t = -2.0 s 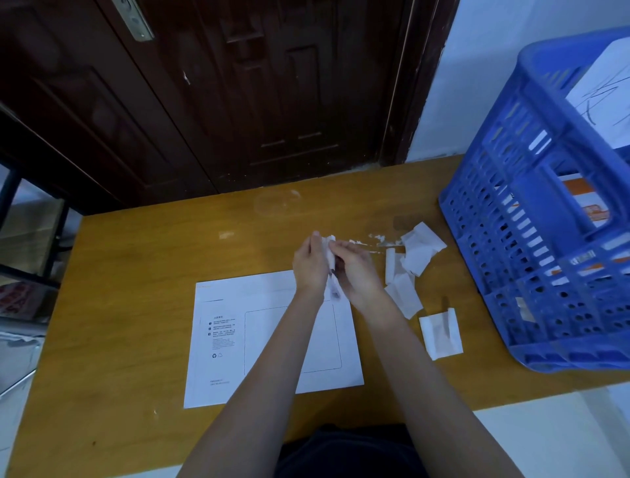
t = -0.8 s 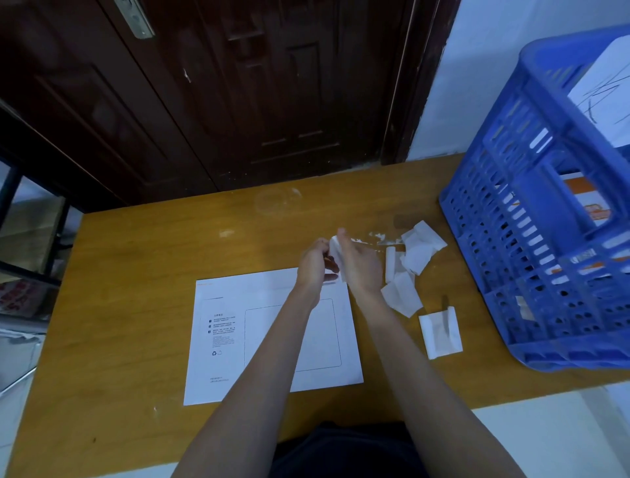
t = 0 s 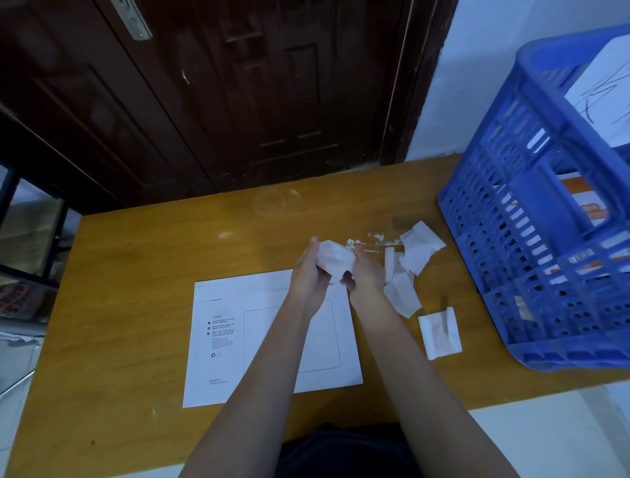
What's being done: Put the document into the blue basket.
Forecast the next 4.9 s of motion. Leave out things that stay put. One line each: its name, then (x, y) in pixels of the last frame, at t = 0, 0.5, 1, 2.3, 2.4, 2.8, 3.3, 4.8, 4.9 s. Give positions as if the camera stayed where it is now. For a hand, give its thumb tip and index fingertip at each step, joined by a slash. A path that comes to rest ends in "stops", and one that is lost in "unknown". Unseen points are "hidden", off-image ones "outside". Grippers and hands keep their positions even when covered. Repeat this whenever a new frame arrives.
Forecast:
printed shipping label: (336, 262) (332, 268) (330, 266) (342, 262) (341, 263) (340, 263) (336, 264) (335, 278) (334, 278)
white label backing paper: (334, 253) (328, 258) (328, 255) (332, 243) (331, 238) (318, 247) (304, 242) (304, 246) (302, 254)
left hand: (317, 240)/(329, 247) (313, 242)/(320, 253) (311, 243)/(322, 252) (318, 236)/(330, 251) (329, 236)/(337, 241) (324, 244)/(333, 254) (304, 235)/(308, 238) (305, 245)/(312, 251) (302, 250)/(310, 255)
right hand: (358, 245)/(349, 260) (332, 242)/(335, 252) (344, 242)/(342, 252) (362, 231)/(356, 242) (366, 231)/(358, 243) (354, 235)/(346, 252) (350, 239)/(345, 252) (332, 253)/(335, 260) (330, 256)/(332, 260)

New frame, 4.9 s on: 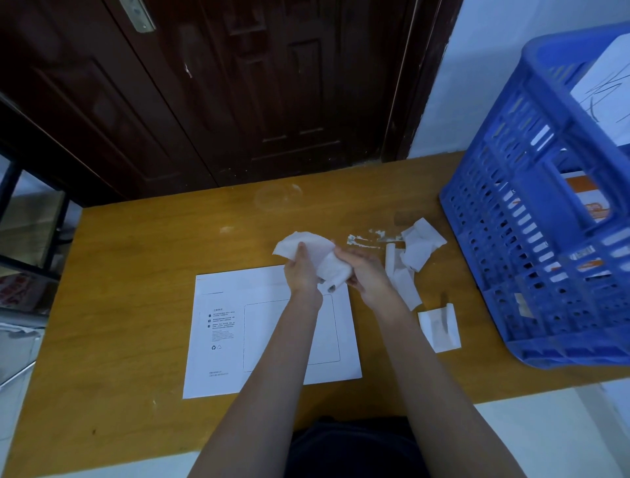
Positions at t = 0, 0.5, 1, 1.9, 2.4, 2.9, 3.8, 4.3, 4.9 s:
printed shipping label: (335, 273) (331, 271) (332, 270) (392, 250) (386, 272) (381, 279) (299, 319) (290, 316) (287, 309)
white label backing paper: (303, 247) (305, 244) (302, 248) (384, 295) (379, 291) (372, 278) stops
left hand: (304, 244)/(311, 250) (300, 240)/(309, 249) (296, 242)/(302, 247) (390, 274)/(382, 266) (365, 281)/(376, 258) (350, 279)/(366, 271) (282, 309)/(276, 315) (270, 302)/(267, 310) (270, 297)/(266, 304)
right hand: (331, 251)/(333, 254) (339, 245)/(326, 250) (320, 275)/(320, 270) (380, 241)/(389, 217) (376, 249)/(384, 255) (371, 262)/(373, 268) (308, 301)/(314, 315) (302, 301)/(306, 308) (302, 293)/(305, 303)

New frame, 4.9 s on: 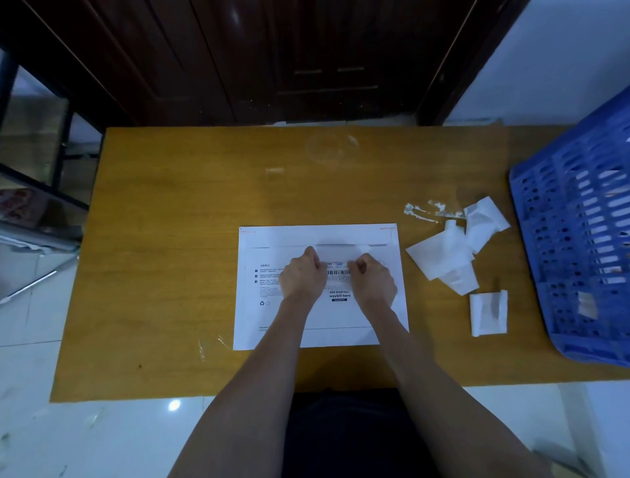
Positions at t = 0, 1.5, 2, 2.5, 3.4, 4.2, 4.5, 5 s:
printed shipping label: (338, 273) (337, 273) (334, 275) (338, 283) (338, 290) (338, 295) stops
left hand: (321, 259)/(315, 265) (323, 258)/(310, 272) (326, 272)/(311, 275) (330, 301)/(311, 278) (331, 307)/(334, 280) (333, 326)/(310, 302) (332, 324)/(321, 271) (325, 319)/(325, 280)
right hand: (356, 259)/(357, 269) (349, 258)/(363, 263) (348, 273)/(364, 268) (344, 308)/(355, 281) (345, 327)/(350, 315) (336, 322)/(356, 311) (353, 335)/(362, 317) (360, 327)/(359, 315)

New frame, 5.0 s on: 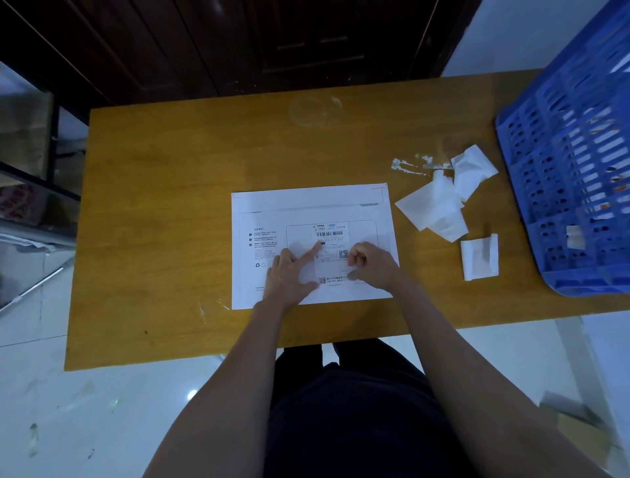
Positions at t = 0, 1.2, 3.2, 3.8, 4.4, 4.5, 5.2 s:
white and orange express envelope: (314, 244) (314, 244) (309, 153) (341, 169) (483, 57) (536, 31) outside
left hand: (319, 276)/(317, 238) (324, 277)/(292, 220) (248, 99)/(254, 79) (260, 155)/(245, 146) (382, 3)/outside outside outside
right hand: (354, 281)/(352, 268) (356, 267)/(356, 220) (371, 166)/(374, 190) (412, 154)/(445, 157) outside outside outside

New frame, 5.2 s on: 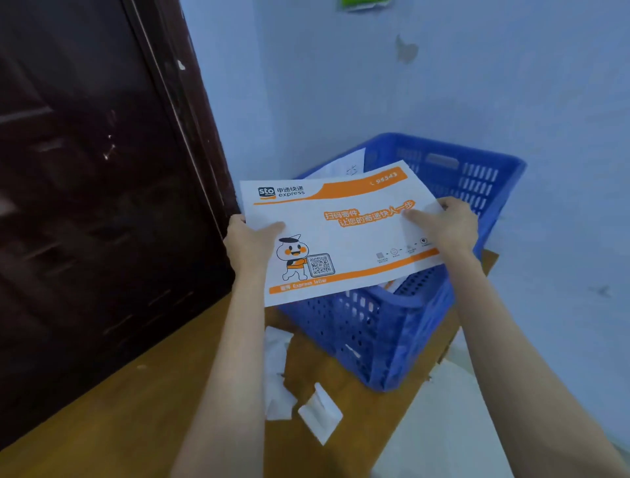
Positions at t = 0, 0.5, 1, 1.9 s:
white and orange express envelope: (342, 235) (388, 195) (374, 228) (371, 264)
left hand: (279, 220)/(256, 218) (342, 193)/(321, 195) (342, 237)/(329, 238) (345, 281)/(318, 294)
right hand: (408, 205)/(429, 206) (432, 167)/(443, 170) (398, 206)/(409, 199) (388, 245)/(396, 240)

